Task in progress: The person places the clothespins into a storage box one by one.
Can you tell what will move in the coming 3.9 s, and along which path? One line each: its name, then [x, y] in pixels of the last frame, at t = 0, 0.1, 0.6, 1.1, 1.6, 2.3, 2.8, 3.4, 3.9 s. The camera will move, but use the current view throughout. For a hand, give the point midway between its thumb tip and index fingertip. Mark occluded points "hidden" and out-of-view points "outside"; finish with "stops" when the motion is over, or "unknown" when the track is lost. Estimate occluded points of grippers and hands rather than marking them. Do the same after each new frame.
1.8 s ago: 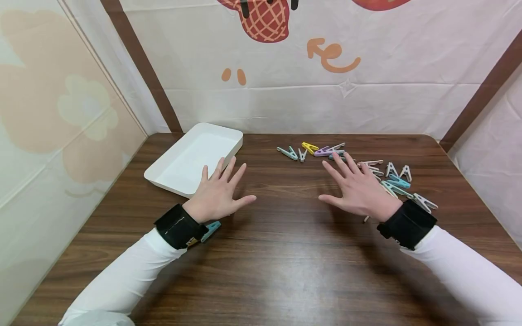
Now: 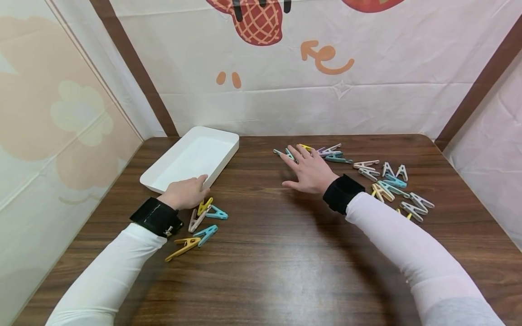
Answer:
white rectangular tray: [190, 162] [191, 161] [191, 161] [193, 161] [202, 161] [212, 164] [216, 165] [230, 168] [245, 171]
left hand: [197, 182] [196, 183] [195, 185] [189, 187] [181, 189] [175, 190] [176, 190] [186, 190] [200, 192]
right hand: [271, 168] [269, 168] [256, 170] [254, 168] [248, 170] [237, 177] [246, 181] [256, 190] [270, 198]

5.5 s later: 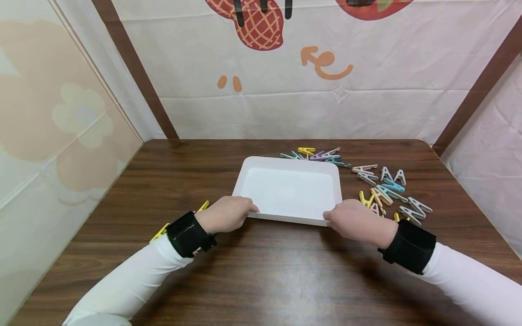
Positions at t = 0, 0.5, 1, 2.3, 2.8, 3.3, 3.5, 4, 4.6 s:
white rectangular tray: [289, 190] [295, 192] [297, 195] [302, 200] stops
left hand: [241, 213] [250, 220] [253, 226] [240, 192] stops
right hand: [320, 224] [331, 225] [335, 226] [340, 233] [338, 232] [358, 200] [357, 195] stops

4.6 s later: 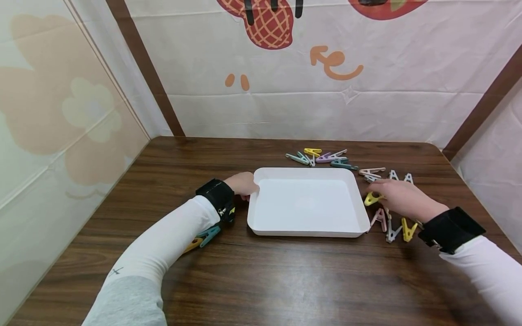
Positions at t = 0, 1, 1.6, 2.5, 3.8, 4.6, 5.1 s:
yellow clothespin: [373, 199] [335, 167] [327, 180] [333, 183] stops
right hand: [361, 197] [327, 169] [319, 182] [326, 186] [369, 211] [367, 222] [369, 224]

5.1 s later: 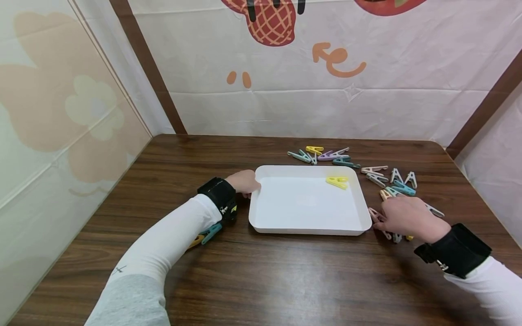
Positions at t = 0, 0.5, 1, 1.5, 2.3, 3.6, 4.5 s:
pink clothespin: [378, 220] [377, 208] [374, 185] [348, 180] [334, 193] [336, 190] [340, 191]
right hand: [371, 223] [374, 213] [369, 190] [345, 186] [329, 195] [330, 192] [366, 191]

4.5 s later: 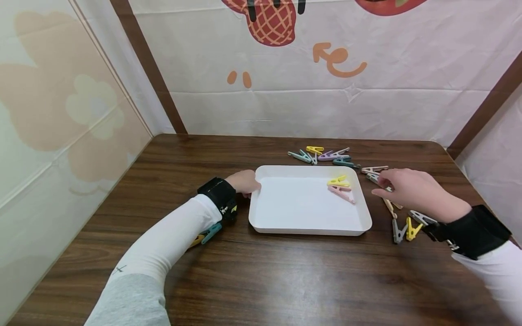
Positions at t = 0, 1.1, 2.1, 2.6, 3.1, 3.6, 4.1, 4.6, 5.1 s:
gray clothespin: [398, 232] [396, 230] [384, 205] [353, 193] [336, 200] [339, 205] stops
right hand: [366, 192] [382, 228] [375, 208] [348, 197] [331, 205] [332, 210] [334, 208] [332, 205] [346, 187]

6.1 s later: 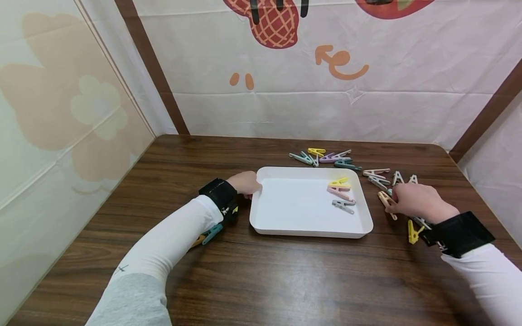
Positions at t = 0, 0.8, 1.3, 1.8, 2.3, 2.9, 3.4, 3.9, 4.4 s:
peach clothespin: [387, 204] [384, 199] [364, 183] [338, 205] [336, 216] [340, 213] [341, 211] stops
right hand: [380, 208] [377, 204] [357, 191] [333, 210] [333, 218] [339, 218] [338, 217] [342, 208] [381, 204]

